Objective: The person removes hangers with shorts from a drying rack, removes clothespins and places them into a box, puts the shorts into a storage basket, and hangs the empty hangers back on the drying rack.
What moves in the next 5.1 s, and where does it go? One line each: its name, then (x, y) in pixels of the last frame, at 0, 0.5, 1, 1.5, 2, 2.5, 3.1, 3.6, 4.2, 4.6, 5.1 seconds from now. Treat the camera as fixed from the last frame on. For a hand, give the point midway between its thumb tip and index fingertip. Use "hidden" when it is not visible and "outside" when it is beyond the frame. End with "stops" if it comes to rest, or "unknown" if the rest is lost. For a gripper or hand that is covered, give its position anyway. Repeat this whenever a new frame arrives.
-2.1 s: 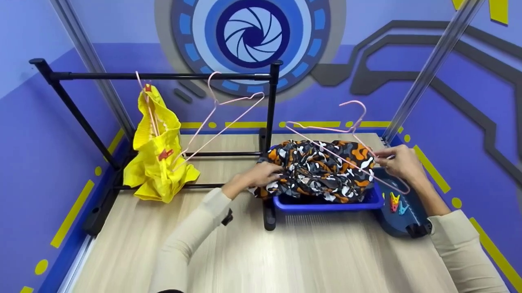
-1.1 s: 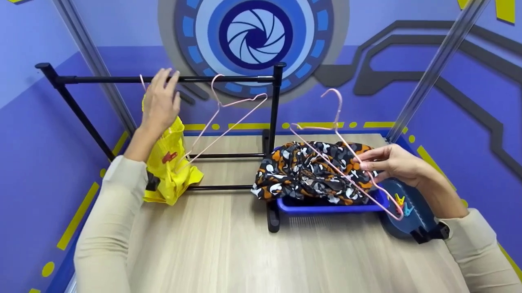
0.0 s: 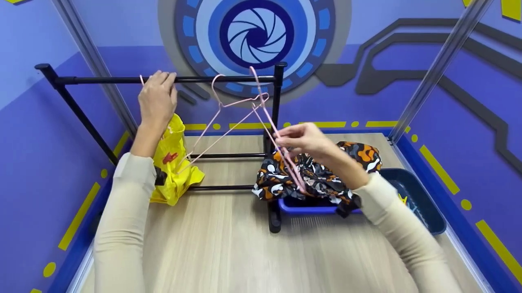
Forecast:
pink wire hanger: (276, 137) (248, 135) (240, 132) (228, 132) (223, 130) (228, 127) stops
orange, grey and white camouflage shorts: (318, 174) (318, 174) (318, 174) (318, 174) (318, 174) (318, 174) (318, 174) (318, 172) (318, 171) (319, 169) (324, 159)
left hand: (179, 82) (178, 85) (179, 85) (178, 85) (179, 86) (182, 83) (277, 140) (303, 160) (290, 163) (292, 158) (296, 157)
right hand: (279, 144) (251, 146) (242, 145) (229, 147) (226, 147) (241, 147) (310, 156) (332, 187) (335, 175) (349, 163) (362, 139)

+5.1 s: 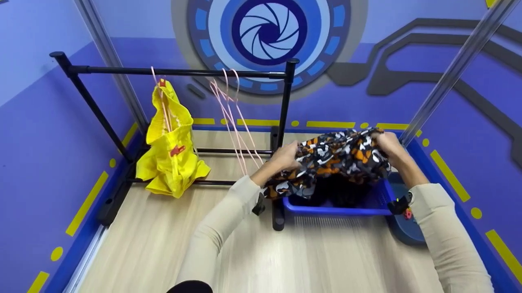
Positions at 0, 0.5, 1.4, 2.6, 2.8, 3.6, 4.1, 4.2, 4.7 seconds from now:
orange, grey and white camouflage shorts: (333, 159) (334, 146) (338, 160) (329, 171) (329, 174) (326, 180) (324, 182) stops
left hand: (303, 156) (305, 126) (311, 124) (306, 182) (308, 181) (303, 188) (306, 185) (307, 184) (309, 182)
right hand: (372, 140) (372, 111) (386, 116) (348, 182) (348, 190) (342, 181) (341, 182) stops

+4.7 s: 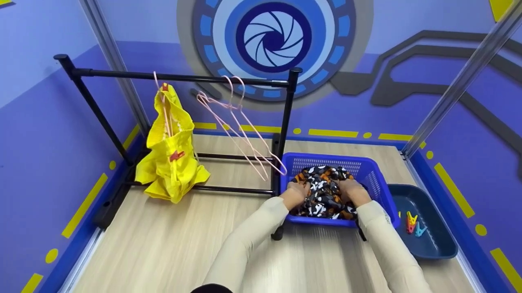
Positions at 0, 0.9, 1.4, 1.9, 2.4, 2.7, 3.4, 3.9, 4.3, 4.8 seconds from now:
pink wire hanger: (166, 114) (166, 114) (166, 114) (166, 114) (166, 114) (166, 114) (166, 115) (166, 115) (170, 116) (181, 114)
red clothespin: (176, 155) (176, 155) (176, 155) (176, 155) (176, 155) (176, 155) (176, 155) (182, 155) (190, 153) (197, 153)
red clothespin: (165, 87) (165, 87) (165, 87) (165, 87) (165, 87) (165, 87) (165, 87) (159, 87) (154, 91) (170, 89)
left hand: (309, 191) (253, 164) (156, 88) (138, 83) (140, 82) (139, 83) stops
right hand: (342, 196) (339, 193) (341, 192) (332, 193) (272, 207) (218, 180) (181, 167) (181, 170) (190, 169) (193, 169)

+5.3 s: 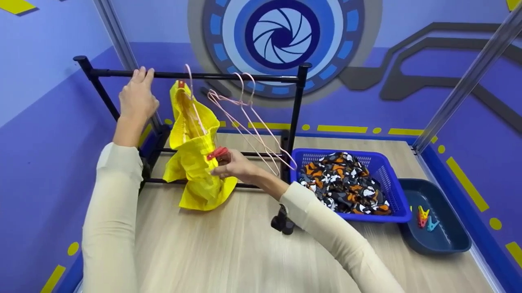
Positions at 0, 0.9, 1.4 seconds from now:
yellow shorts: (198, 159) (232, 169) hidden
pink wire hanger: (196, 112) (214, 123) hidden
red clothespin: (217, 153) (262, 153) hidden
red clothespin: (181, 85) (185, 106) hidden
left hand: (155, 84) (176, 111) unknown
right hand: (214, 169) (261, 169) unknown

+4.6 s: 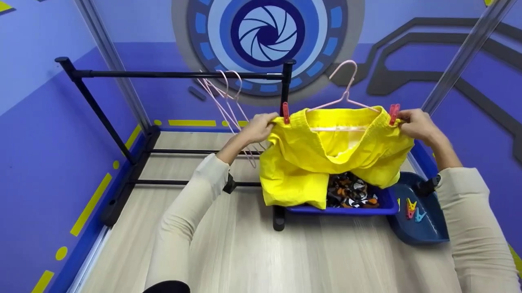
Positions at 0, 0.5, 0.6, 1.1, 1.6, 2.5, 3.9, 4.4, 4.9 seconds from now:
yellow shorts: (333, 155) (331, 167) (329, 170) (328, 174) (326, 176) (325, 176) hidden hidden (327, 176)
pink wire hanger: (343, 112) (338, 134) (336, 137) (333, 148) (328, 160) (322, 158) hidden hidden (321, 158)
red clothespin: (394, 114) (383, 139) (381, 141) (375, 152) (368, 165) (365, 160) (412, 158) (411, 209) (403, 205)
red clothespin: (285, 112) (284, 135) (282, 139) (280, 149) (277, 164) (273, 166) hidden hidden (273, 169)
left hand: (280, 127) (278, 148) (275, 153) (277, 160) (273, 177) (269, 183) unknown
right hand: (398, 128) (391, 151) (390, 153) (385, 164) (376, 177) (365, 158) (409, 165) (413, 207) (413, 197)

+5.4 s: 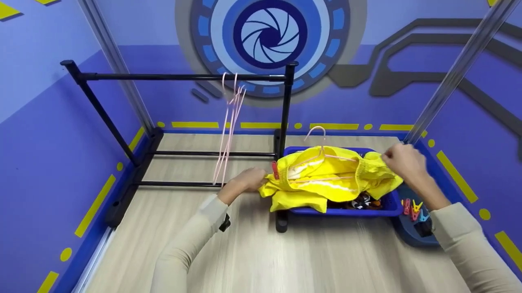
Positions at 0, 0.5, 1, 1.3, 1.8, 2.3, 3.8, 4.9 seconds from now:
red clothespin: (275, 170) (276, 170) (276, 169) (277, 172) (278, 173) (278, 173) (389, 126) (412, 214)
right hand: (385, 161) (296, 169) (279, 168) (278, 175) (277, 176) (278, 175) (390, 126) (407, 200)

